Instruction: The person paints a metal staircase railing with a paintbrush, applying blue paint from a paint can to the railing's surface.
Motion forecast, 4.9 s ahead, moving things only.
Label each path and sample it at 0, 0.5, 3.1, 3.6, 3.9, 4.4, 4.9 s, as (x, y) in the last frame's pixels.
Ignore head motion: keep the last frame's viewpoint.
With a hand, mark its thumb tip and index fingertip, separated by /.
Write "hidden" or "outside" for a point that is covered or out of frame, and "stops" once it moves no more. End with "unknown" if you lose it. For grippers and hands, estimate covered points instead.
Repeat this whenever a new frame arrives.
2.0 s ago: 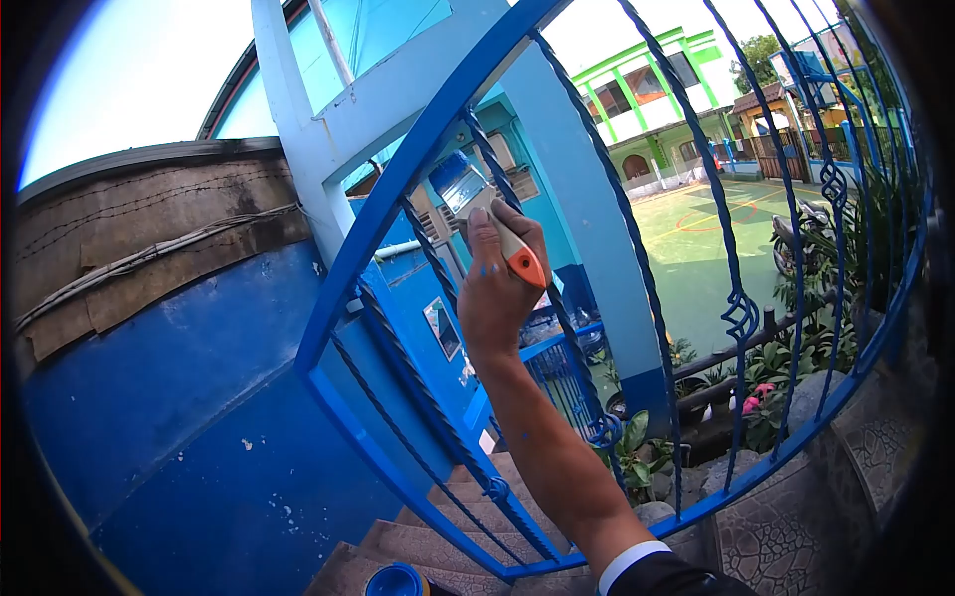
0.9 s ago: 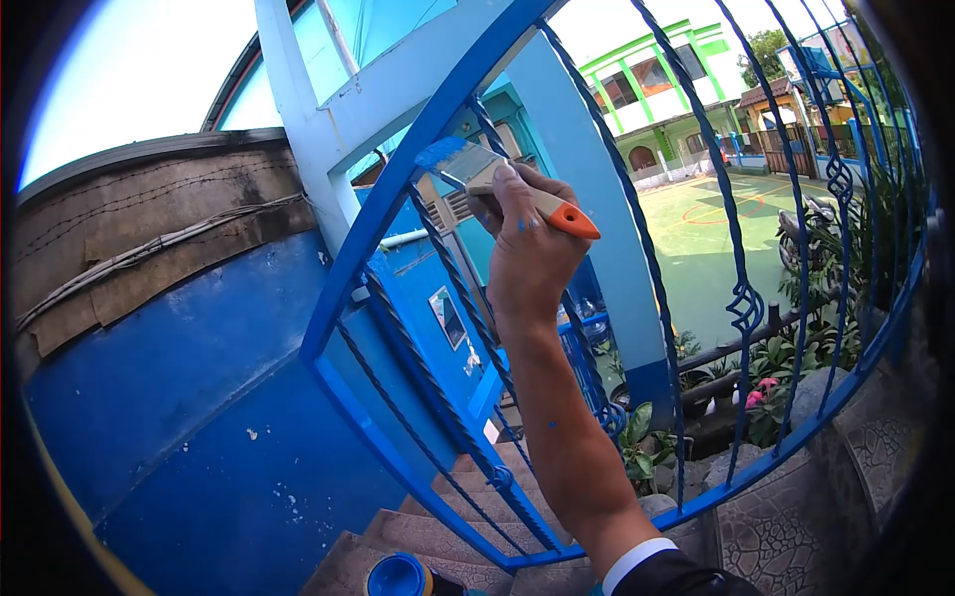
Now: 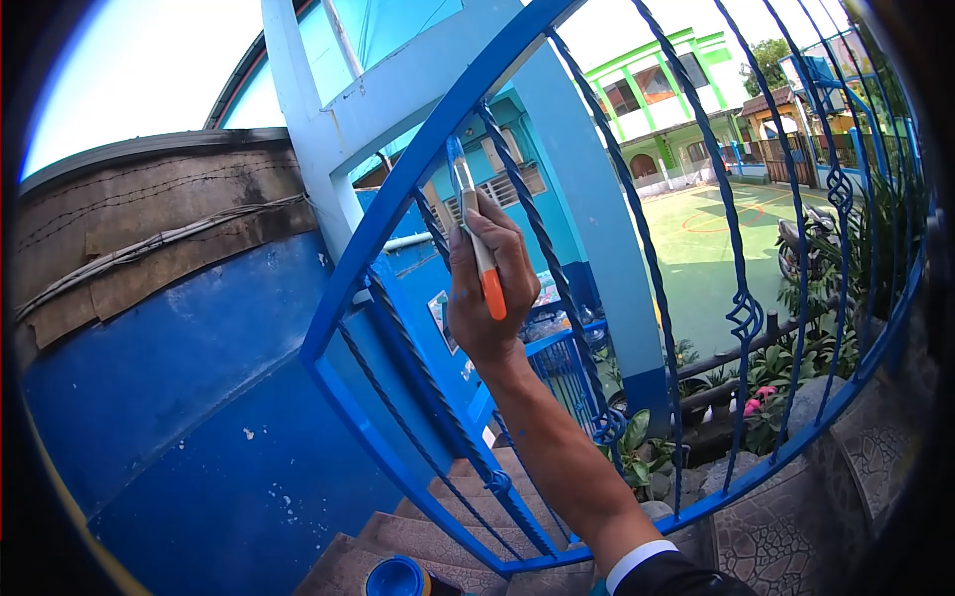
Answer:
paintbrush with orange-tipped handle: (473, 223) (488, 292) hidden hidden hidden (488, 466) (361, 490)
open can of blue paint: (400, 581) (418, 577) hidden hidden hidden (430, 556) (428, 549)
left hand: outside/(413, 588) outside/(431, 576) unknown
right hand: (445, 235)/(453, 223) (521, 302)/(527, 273) unknown

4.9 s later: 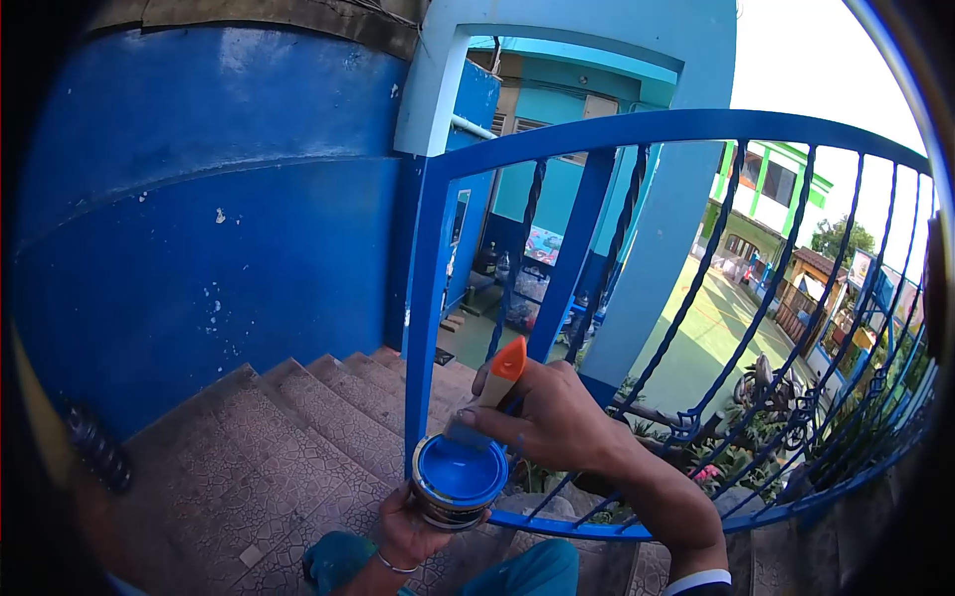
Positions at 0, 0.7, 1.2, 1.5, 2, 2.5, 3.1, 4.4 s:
paintbrush with orange-tipped handle: (488, 399) (464, 398) (460, 424) (497, 404) (526, 413) (849, 234) (830, 123) (894, 145)
open can of blue paint: (457, 481) (442, 483) (441, 487) (440, 482) (440, 481) (440, 440) (426, 446) (422, 453)
left hand: (402, 478)/(447, 459) (387, 482)/(430, 461) (390, 487)/(434, 467) (384, 483)/(429, 463) (390, 484)/(433, 471) (394, 442)/(433, 431) (380, 452)/(421, 440) (410, 442)/(434, 460)
right hand: (466, 419)/(487, 393) (441, 418)/(466, 404) (442, 444)/(459, 415) (476, 413)/(498, 405) (517, 406)/(532, 403) (859, 230)/(855, 222) (822, 117)/(827, 100) (882, 126)/(884, 122)

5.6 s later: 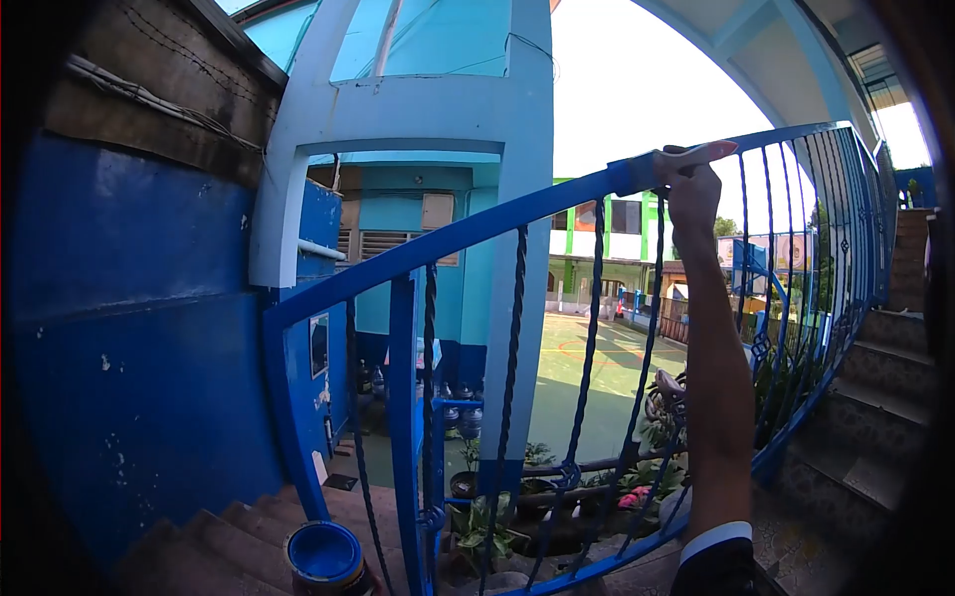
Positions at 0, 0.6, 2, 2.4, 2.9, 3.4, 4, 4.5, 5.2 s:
paintbrush with orange-tipped handle: (668, 164) (518, 222) hidden (484, 539) (378, 368) (377, 378) (392, 363) (398, 352) (367, 378)
open can of blue paint: (327, 560) (329, 565) (318, 535) (314, 548) (293, 549) (283, 554) (288, 550) (277, 554) (272, 555)
left hand: (296, 573)/(328, 557) (291, 570)/(318, 551) (295, 538)/(341, 518) (277, 551)/(320, 527) (260, 556)/(305, 533) (252, 563)/(296, 541) (259, 559)/(302, 537) (250, 563)/(292, 541) (243, 564)/(289, 543)
right hand: (656, 156)/(660, 150) (526, 224)/(511, 206) outside (480, 544)/(484, 527) (367, 366)/(366, 343) (364, 372)/(363, 354) (378, 362)/(385, 346) (380, 348)/(385, 333) (357, 376)/(356, 358)

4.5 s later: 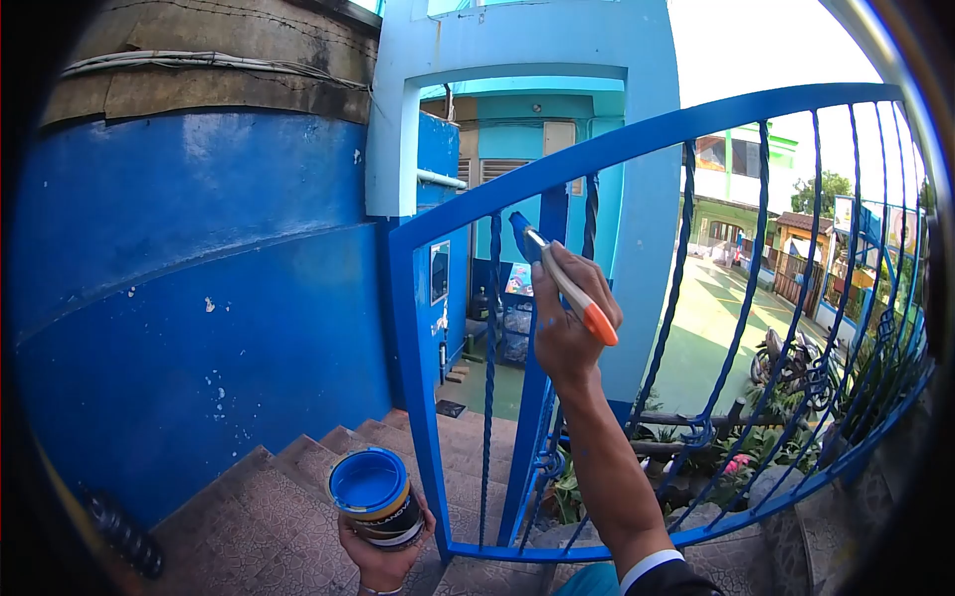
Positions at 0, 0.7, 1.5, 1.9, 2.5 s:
paintbrush with orange-tipped handle: (558, 274) (518, 305) (579, 301) (566, 253) (577, 271)
right hand: (537, 269)/(544, 251) (505, 302)/(506, 281) (559, 288)/(571, 267) (541, 243)/(554, 228) (572, 256)/(576, 249)

